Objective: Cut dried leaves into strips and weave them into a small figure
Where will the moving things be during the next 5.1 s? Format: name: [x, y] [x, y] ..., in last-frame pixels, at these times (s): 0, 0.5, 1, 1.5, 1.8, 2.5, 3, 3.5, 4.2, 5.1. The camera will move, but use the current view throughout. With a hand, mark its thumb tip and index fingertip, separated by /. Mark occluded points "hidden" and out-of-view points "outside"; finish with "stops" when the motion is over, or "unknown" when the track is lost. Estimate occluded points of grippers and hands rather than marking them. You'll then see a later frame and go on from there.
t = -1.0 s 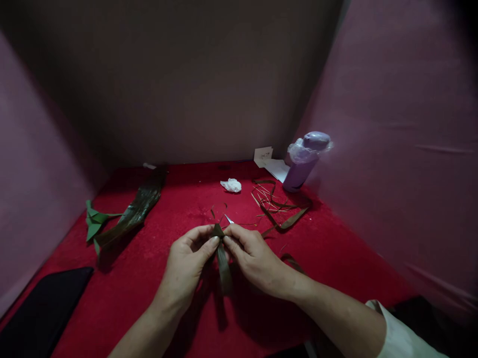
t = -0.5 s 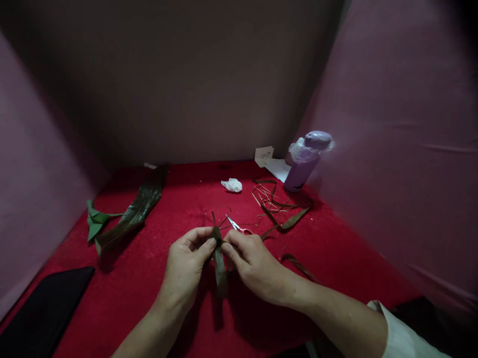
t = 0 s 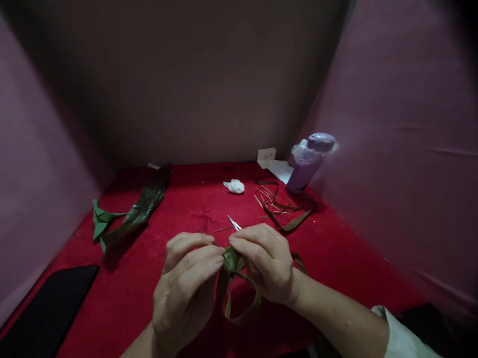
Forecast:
woven leaf figure with trailing strips: [231, 262] [231, 264] [223, 245] [222, 248] [222, 247] [219, 252] [219, 249] [216, 246] [209, 243] [212, 244]
left hand: [215, 267]/[228, 264] [217, 272]/[230, 268] [221, 245]/[219, 237] [224, 238]/[222, 236] [224, 237]/[222, 233] [220, 235]/[220, 236] [221, 235]/[220, 234] [217, 232]/[216, 237] [210, 231]/[209, 227] [215, 235]/[212, 227]
right hand: [244, 255]/[229, 246] [248, 253]/[233, 247] [236, 246]/[224, 245] [229, 249]/[228, 262] [231, 246]/[231, 259] [228, 253]/[231, 267] [225, 245]/[229, 260] [225, 242]/[229, 257] [214, 259]/[223, 271] [216, 251]/[214, 247]

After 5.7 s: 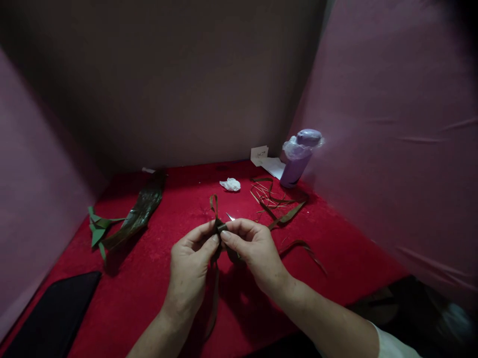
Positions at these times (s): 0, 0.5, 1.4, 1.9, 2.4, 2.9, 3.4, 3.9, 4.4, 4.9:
right hand: [222, 233]/[221, 233] [222, 233]/[232, 227] [226, 230]/[231, 232] [229, 224]/[235, 230] [224, 237]/[229, 243] [226, 235]/[231, 239] [236, 236]/[225, 242] [235, 235]/[229, 229] [228, 233]/[231, 232] [229, 223]/[232, 225]

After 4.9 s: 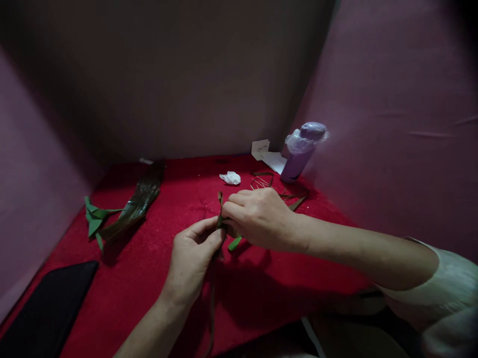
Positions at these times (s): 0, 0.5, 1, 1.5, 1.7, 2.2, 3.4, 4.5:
left hand: [228, 228]/[226, 217] [223, 226]/[223, 221] [224, 227]/[223, 220] [225, 226]/[224, 219] [226, 227]/[224, 220] [226, 227]/[224, 220] [218, 221]/[217, 220] [218, 221]/[218, 220]
right hand: [229, 216]/[233, 218] [229, 220]/[225, 215] [232, 220]/[232, 225] [227, 218]/[228, 222] [227, 219]/[231, 224] [230, 218]/[233, 223] [266, 208]/[263, 211] [236, 201]/[233, 205]

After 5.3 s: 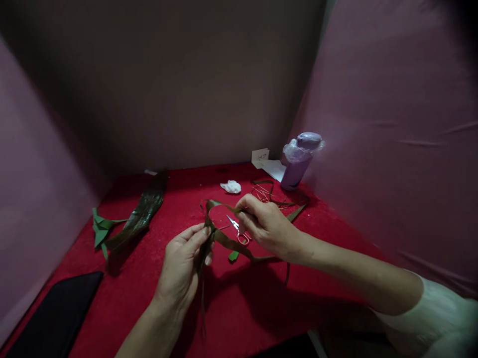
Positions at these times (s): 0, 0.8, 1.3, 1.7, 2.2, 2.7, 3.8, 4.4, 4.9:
left hand: [212, 228]/[213, 227] [219, 231]/[219, 230] [217, 231]/[217, 228] [218, 231]/[217, 228] [213, 229]/[218, 234] [214, 231]/[219, 232] [218, 230]/[219, 231] [220, 231]/[219, 227] [221, 233]/[220, 228]
right hand: [240, 214]/[237, 217] [222, 218]/[221, 221] [220, 229]/[215, 222] [221, 221]/[219, 224] [222, 220]/[220, 221] [222, 221]/[221, 222] [219, 216]/[221, 213] [223, 201]/[223, 220] [223, 201]/[218, 206]

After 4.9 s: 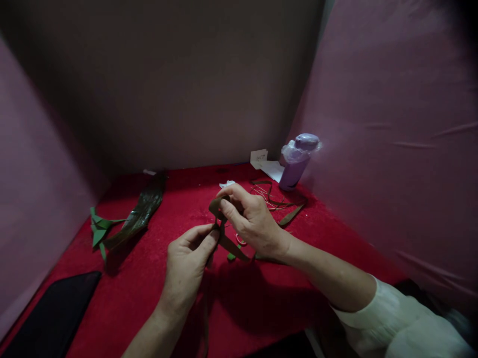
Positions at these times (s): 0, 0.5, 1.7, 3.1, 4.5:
woven leaf figure with trailing strips: [219, 226] [222, 227] [211, 223] stops
left hand: [220, 232]/[220, 228] [223, 233]/[221, 226] [209, 228]/[207, 223] [209, 227]/[207, 219] [209, 226]/[203, 219]

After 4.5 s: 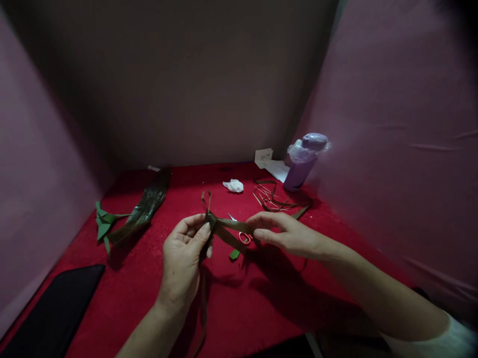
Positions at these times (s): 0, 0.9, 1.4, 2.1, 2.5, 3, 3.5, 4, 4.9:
right hand: [254, 233]/[248, 230] [217, 222]/[218, 230] [217, 221]/[220, 226] [220, 224]/[221, 227] [220, 222]/[220, 226] [222, 223]/[225, 227] [223, 226]/[230, 230] [230, 219]/[225, 214] [224, 229]/[227, 232]

